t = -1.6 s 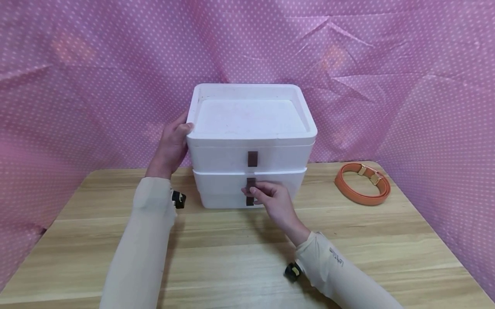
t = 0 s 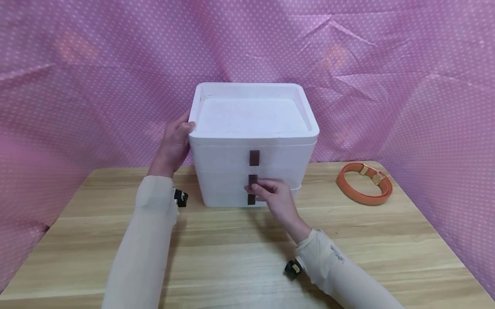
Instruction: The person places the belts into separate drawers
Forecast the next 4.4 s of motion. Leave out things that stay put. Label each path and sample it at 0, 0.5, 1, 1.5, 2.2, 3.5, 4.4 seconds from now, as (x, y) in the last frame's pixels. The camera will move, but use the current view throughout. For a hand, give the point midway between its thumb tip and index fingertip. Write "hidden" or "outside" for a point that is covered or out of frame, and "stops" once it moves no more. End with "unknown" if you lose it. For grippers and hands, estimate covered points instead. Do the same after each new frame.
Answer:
right hand: (247, 185) (258, 198) (252, 204) (248, 206) (247, 204) (249, 207) (250, 210)

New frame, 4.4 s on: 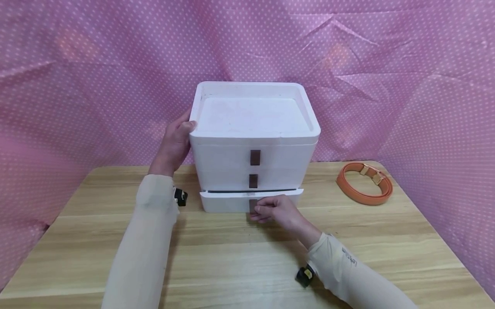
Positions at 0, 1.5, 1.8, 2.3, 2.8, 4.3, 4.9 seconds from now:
white drawer with brown pull tab: (243, 203) (243, 205) (243, 205) (244, 206) (244, 207) (247, 211) (247, 212)

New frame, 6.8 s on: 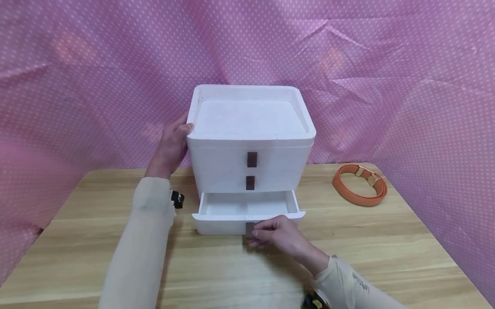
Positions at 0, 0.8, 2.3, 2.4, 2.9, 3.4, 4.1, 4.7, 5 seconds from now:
white drawer with brown pull tab: (244, 216) (245, 217) (245, 220) (245, 221) (246, 221) (246, 224) stops
right hand: (247, 234) (247, 236) (247, 242) (247, 243) (248, 245) (247, 247) (248, 250) stops

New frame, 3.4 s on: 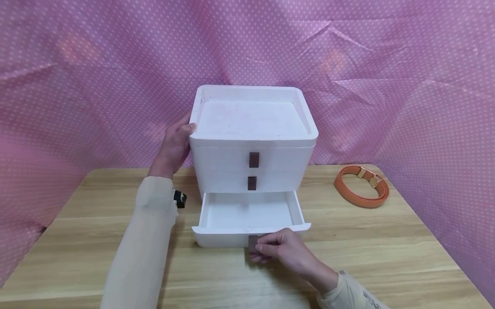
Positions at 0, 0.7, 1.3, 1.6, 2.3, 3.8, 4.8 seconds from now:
right hand: (250, 248) (250, 251) (252, 253) (251, 254) (250, 258) (292, 232) (348, 194)

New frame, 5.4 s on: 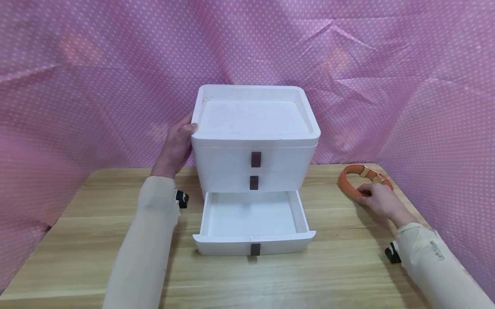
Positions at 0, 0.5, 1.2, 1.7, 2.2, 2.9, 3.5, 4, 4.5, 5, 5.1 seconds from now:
coiled orange belt: (365, 184) (364, 179) (366, 176) (362, 182) (348, 193) (310, 210) (281, 216) (270, 217) (265, 214) (267, 210) (267, 210)
right hand: (351, 196) (359, 186) (363, 187) (361, 197) (347, 211) (313, 235) (285, 234) (273, 232) (269, 227) (269, 221) (270, 220)

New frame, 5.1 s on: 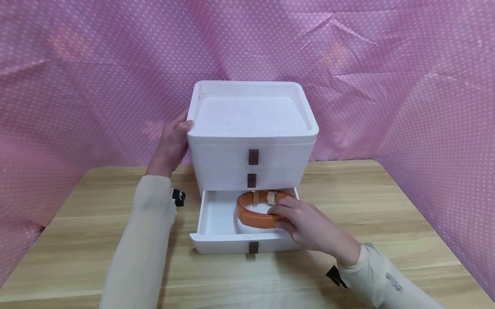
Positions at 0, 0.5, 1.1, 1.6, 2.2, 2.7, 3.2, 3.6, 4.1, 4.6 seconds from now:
right hand: (269, 219) (265, 218) (263, 227) (262, 229) (260, 218) (262, 249) (261, 254) (254, 259) (252, 261) (248, 257)

